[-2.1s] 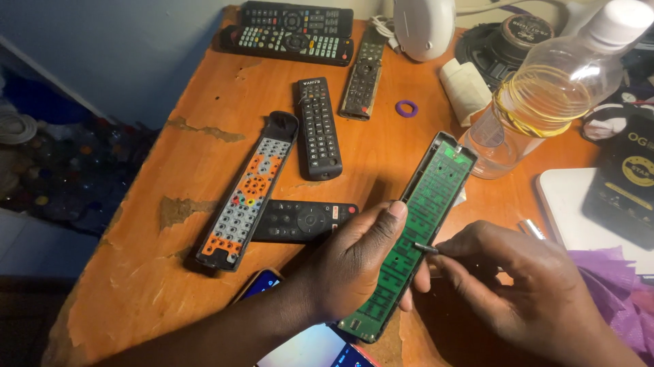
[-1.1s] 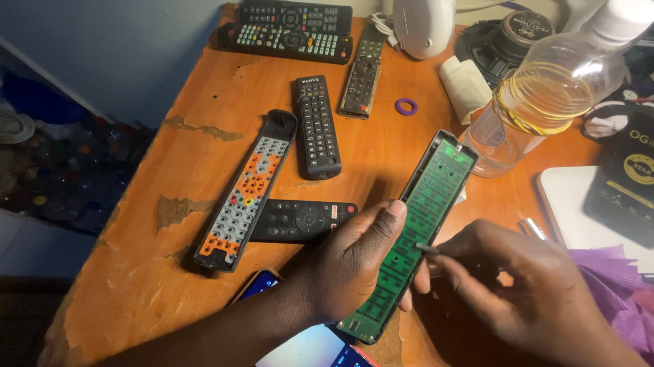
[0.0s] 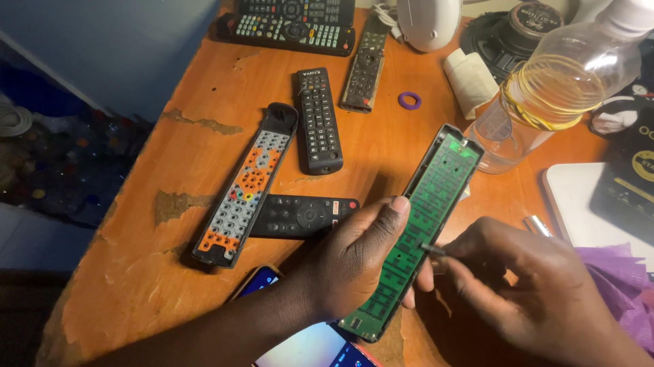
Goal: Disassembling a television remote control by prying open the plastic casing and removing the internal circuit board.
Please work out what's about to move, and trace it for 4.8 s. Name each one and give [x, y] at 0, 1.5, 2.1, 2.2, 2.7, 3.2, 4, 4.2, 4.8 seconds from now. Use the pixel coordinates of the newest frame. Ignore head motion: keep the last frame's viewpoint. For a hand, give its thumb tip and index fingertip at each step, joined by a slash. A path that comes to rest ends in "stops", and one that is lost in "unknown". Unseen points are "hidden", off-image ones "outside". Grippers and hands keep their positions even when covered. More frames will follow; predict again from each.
thin dark metal prying tool: [434, 250] [452, 236] [446, 245] [449, 244] [448, 247] [448, 244] [443, 247] [447, 245] [448, 242]
right hand: [443, 273]/[448, 273] [462, 255]/[468, 254] [457, 264]/[462, 267] [457, 263]/[464, 265] [453, 266]/[465, 268] [457, 263]/[469, 264] [454, 267]/[456, 263] [455, 265]/[462, 263] [455, 264]/[465, 269]

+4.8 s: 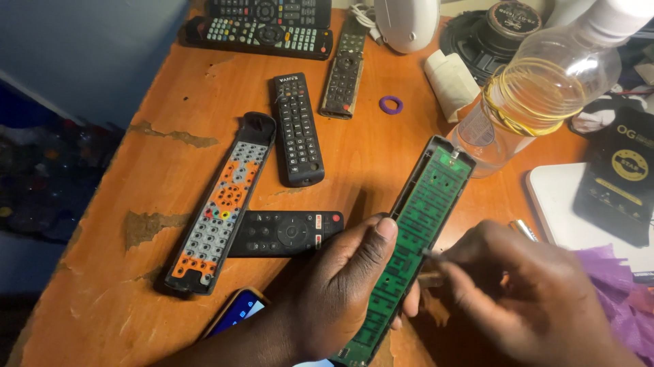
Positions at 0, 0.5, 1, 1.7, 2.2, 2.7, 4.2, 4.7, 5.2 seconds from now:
opened remote casing with green circuit board: [406, 253] [401, 258] [407, 274] [420, 271] [422, 269] [418, 270] [403, 283] stops
thin dark metal prying tool: [435, 255] [433, 266] [412, 275] [407, 283] [412, 279] [413, 278] [413, 280] [410, 286] [407, 293]
left hand: [388, 221]/[415, 272] [380, 216]/[424, 273] [388, 217]/[434, 312] [397, 227]/[429, 313] [400, 226]/[439, 283] [398, 225]/[440, 295] [390, 229]/[402, 286] [387, 226]/[420, 286] [389, 231]/[427, 289]
right hand: [443, 278]/[454, 282] [444, 292]/[448, 281] [428, 297]/[427, 291] [424, 304]/[428, 306] [424, 302]/[435, 310] [427, 299]/[440, 309] [427, 302]/[440, 309] [425, 302]/[440, 311] [425, 311]/[437, 311]

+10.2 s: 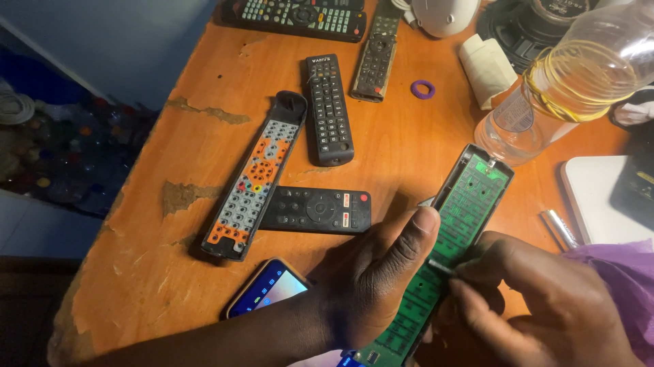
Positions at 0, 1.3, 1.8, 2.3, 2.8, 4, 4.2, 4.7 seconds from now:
left hand: [426, 205]/[464, 267] [428, 207]/[456, 260] [426, 209]/[466, 257] [426, 209]/[447, 266] [426, 209]/[458, 259] [426, 207]/[472, 257] [426, 208]/[469, 259] [425, 208]/[466, 260]
right hand: [455, 288]/[466, 285] [456, 284]/[461, 290] [461, 281]/[448, 275] [461, 283]/[445, 272] [457, 281]/[445, 270] [458, 281]/[455, 280] [458, 282]/[461, 287] [461, 283]/[449, 280]

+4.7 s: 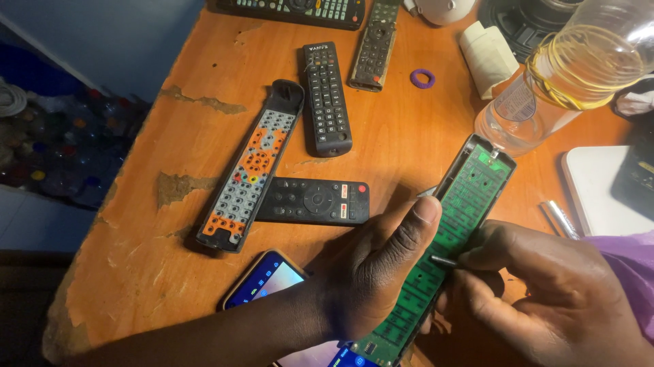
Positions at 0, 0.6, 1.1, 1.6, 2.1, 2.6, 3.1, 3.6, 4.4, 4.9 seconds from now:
opened remote casing with green circuit board: [436, 251] [436, 250] [438, 253] [432, 254] [429, 254] [429, 256] [430, 258] [427, 258] [390, 275] [363, 274]
thin dark metal prying tool: [446, 261] [442, 262] [446, 264] [449, 262] [445, 260] [443, 266] [440, 265] [438, 268] [504, 222] [440, 266]
left hand: [427, 196]/[468, 250] [429, 194]/[462, 255] [429, 194]/[469, 251] [426, 193]/[446, 276] [428, 193]/[442, 269] [431, 196]/[457, 248] [436, 201]/[462, 251] [434, 203]/[462, 251] [423, 216]/[414, 299] [394, 242]/[369, 279]
right hand: [462, 274]/[450, 270] [456, 279]/[455, 278] [463, 276]/[464, 279] [461, 272]/[465, 282] [460, 272]/[460, 276] [458, 273]/[460, 284] [455, 278]/[461, 286] [455, 281]/[465, 287] [521, 245]/[517, 243] [464, 283]/[459, 268]

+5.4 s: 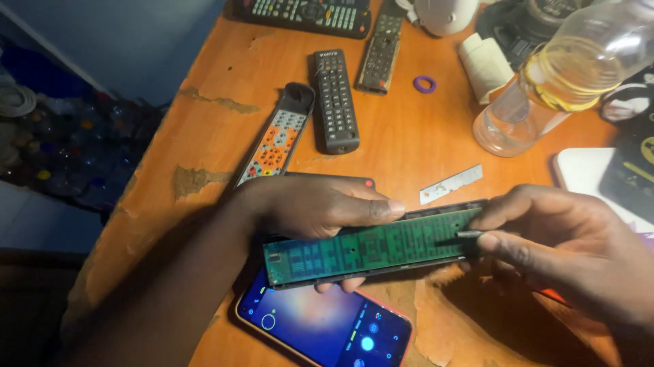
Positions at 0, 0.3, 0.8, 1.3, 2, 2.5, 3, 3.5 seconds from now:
opened remote casing with green circuit board: [376, 246] [385, 218] [383, 242] [390, 256] [397, 256] stops
thin dark metal prying tool: [471, 234] [472, 210] [508, 233] [497, 253] [487, 257] [499, 251] [491, 256] [489, 260]
left hand: [404, 212]/[391, 266] [369, 260]/[398, 193] [356, 264]/[423, 225] [383, 293]/[431, 235] [385, 289]/[435, 234] [385, 289]/[440, 238] [385, 290]/[433, 236] [386, 290]/[431, 237]
right hand: [486, 246]/[477, 242] [484, 223]/[483, 220] [536, 237]/[530, 242] [508, 265]/[517, 275] [499, 270]/[503, 275] [508, 265]/[513, 270] [502, 271]/[507, 276] [499, 270]/[504, 274]

